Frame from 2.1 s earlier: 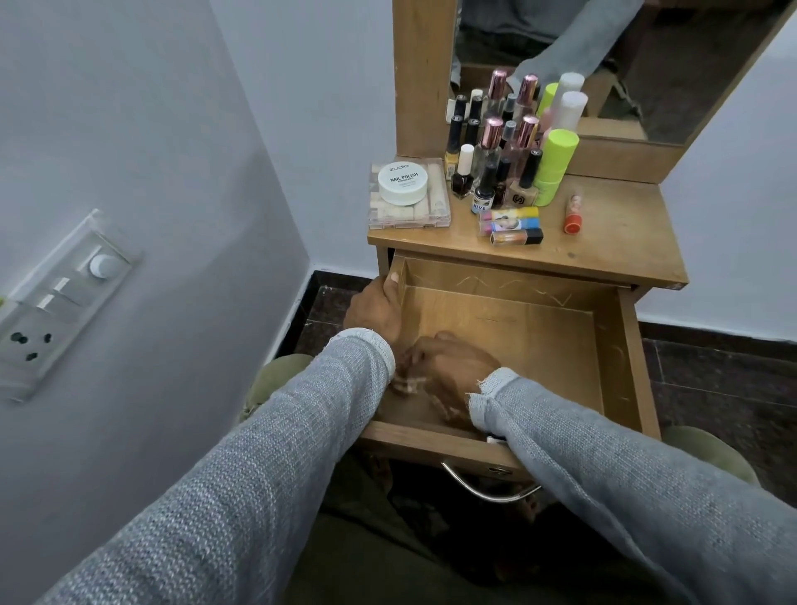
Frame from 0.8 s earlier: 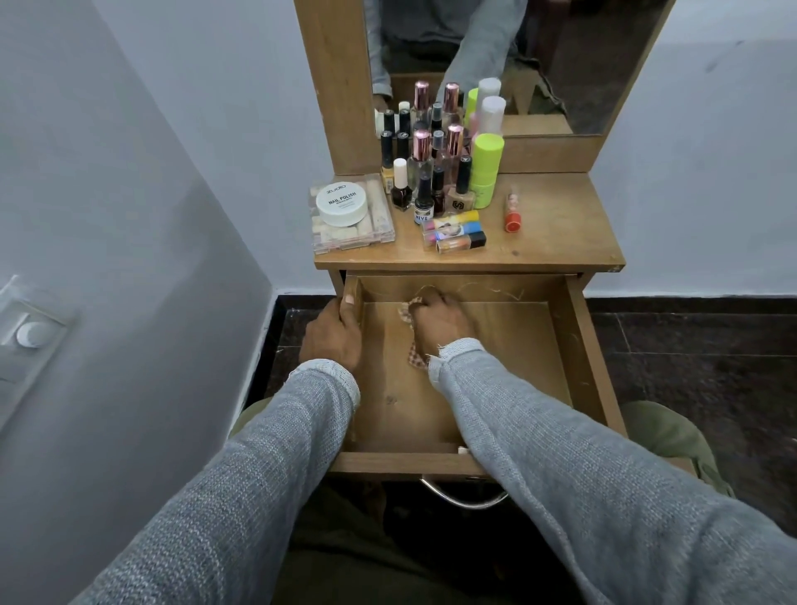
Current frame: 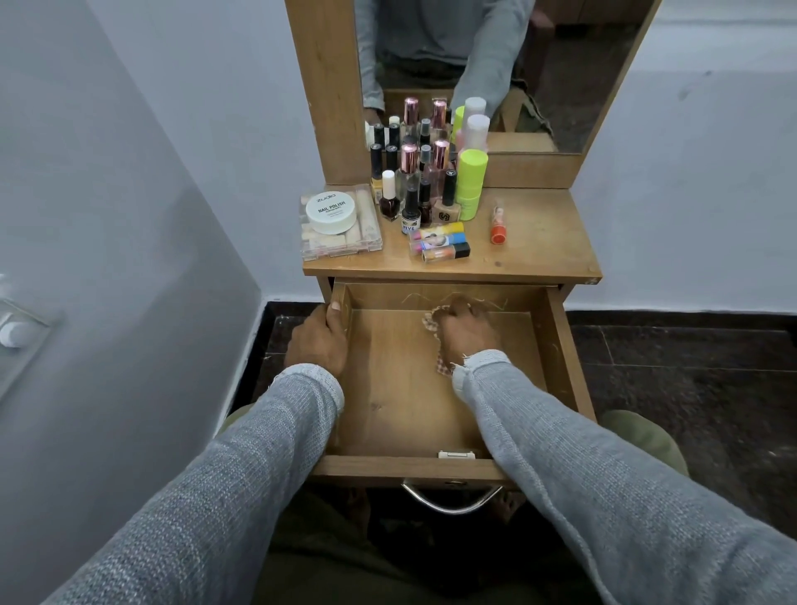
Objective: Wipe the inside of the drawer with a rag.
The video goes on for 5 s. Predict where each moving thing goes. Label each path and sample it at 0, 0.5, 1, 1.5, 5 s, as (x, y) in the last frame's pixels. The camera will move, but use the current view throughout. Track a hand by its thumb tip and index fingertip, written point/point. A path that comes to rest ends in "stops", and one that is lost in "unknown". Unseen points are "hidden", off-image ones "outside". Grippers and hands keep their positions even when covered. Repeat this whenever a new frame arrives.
checkered rag: (438, 337) (493, 325) (497, 323) (500, 354) (359, 329)
right hand: (446, 360)/(440, 322) (500, 337)/(499, 318) (510, 338)/(510, 325) (501, 348)/(506, 332) (374, 332)/(360, 322)

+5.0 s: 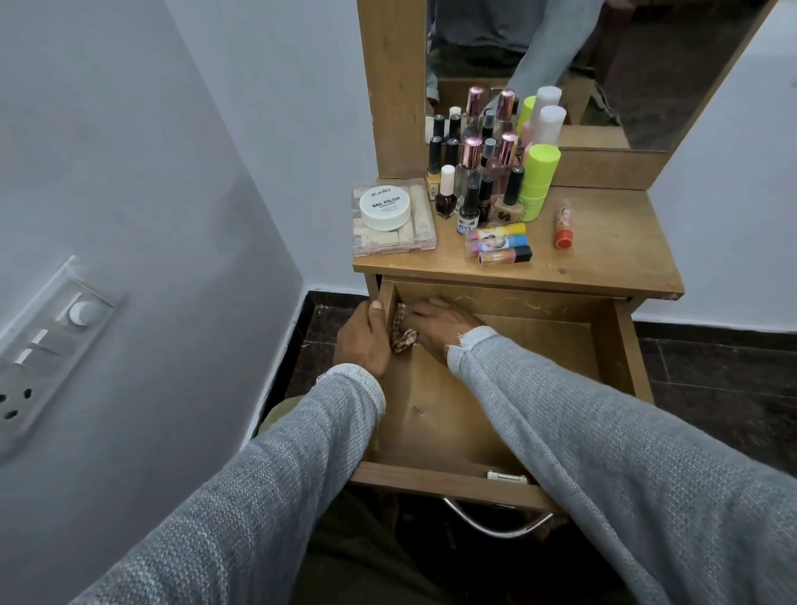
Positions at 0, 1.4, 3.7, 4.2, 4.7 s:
checkered rag: (403, 329) (543, 338) hidden hidden (406, 422)
right hand: (419, 334)/(404, 323) (549, 341)/(560, 323) unknown

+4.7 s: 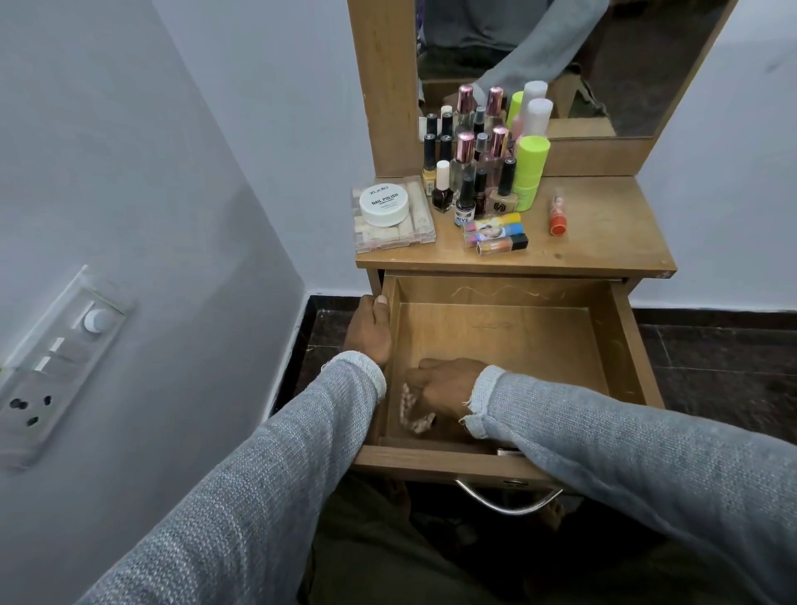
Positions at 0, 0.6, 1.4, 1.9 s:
checkered rag: (415, 412) (410, 318) (448, 294) (526, 299)
left hand: (378, 294)/(385, 312) (381, 294)/(385, 311) (395, 296)/(387, 298) (394, 296)/(387, 301)
right hand: (425, 398)/(411, 390) (432, 335)/(438, 338) (446, 331)/(446, 325) (532, 338)/(517, 326)

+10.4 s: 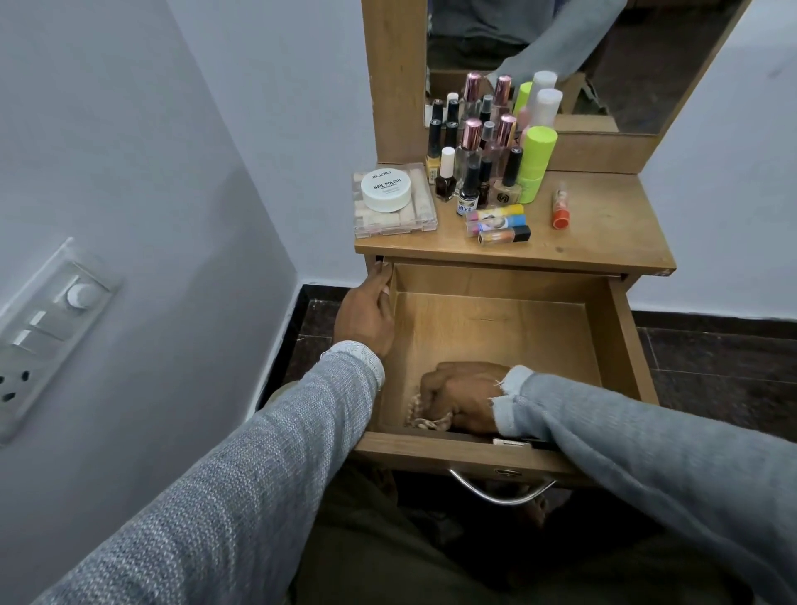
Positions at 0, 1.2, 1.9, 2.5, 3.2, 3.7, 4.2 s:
checkered rag: (426, 417) (546, 314) (558, 416) (544, 328) (402, 321) (464, 367) (538, 421)
right hand: (448, 415)/(443, 421) (556, 318)/(563, 310) (564, 378)/(569, 374) (552, 312)/(557, 308) (405, 303)/(409, 296) unknown

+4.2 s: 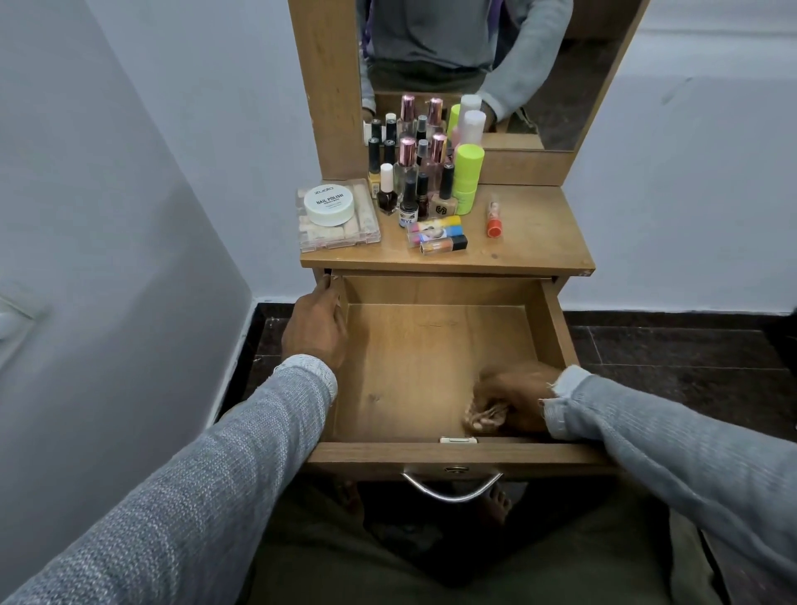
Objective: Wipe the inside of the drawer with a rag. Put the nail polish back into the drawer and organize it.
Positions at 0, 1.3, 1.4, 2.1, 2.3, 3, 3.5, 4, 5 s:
checkered rag: (486, 418) (508, 347) (527, 326) (544, 215) (542, 199) (536, 193) (541, 189) (561, 171) (561, 171)
square beige nail polish bottle with black cap: (445, 197) (445, 197) (445, 197) (445, 197) (445, 197) (445, 197) (445, 197) (445, 197) (454, 174)
left hand: (327, 304)/(345, 287) (350, 312)/(356, 294) (350, 312)/(358, 296) (347, 316)/(358, 296) (349, 316)/(360, 296) (350, 312)/(359, 298) (351, 311)/(359, 297) (351, 320)/(362, 303) (358, 130)/(366, 119)
right hand: (491, 421)/(479, 409) (500, 330)/(497, 318) (514, 306)/(511, 299) (519, 242)/(538, 213) (516, 229)/(534, 198) (515, 222)/(534, 186) (520, 228)/(532, 197) (506, 200)/(509, 186) (458, 140)/(466, 133)

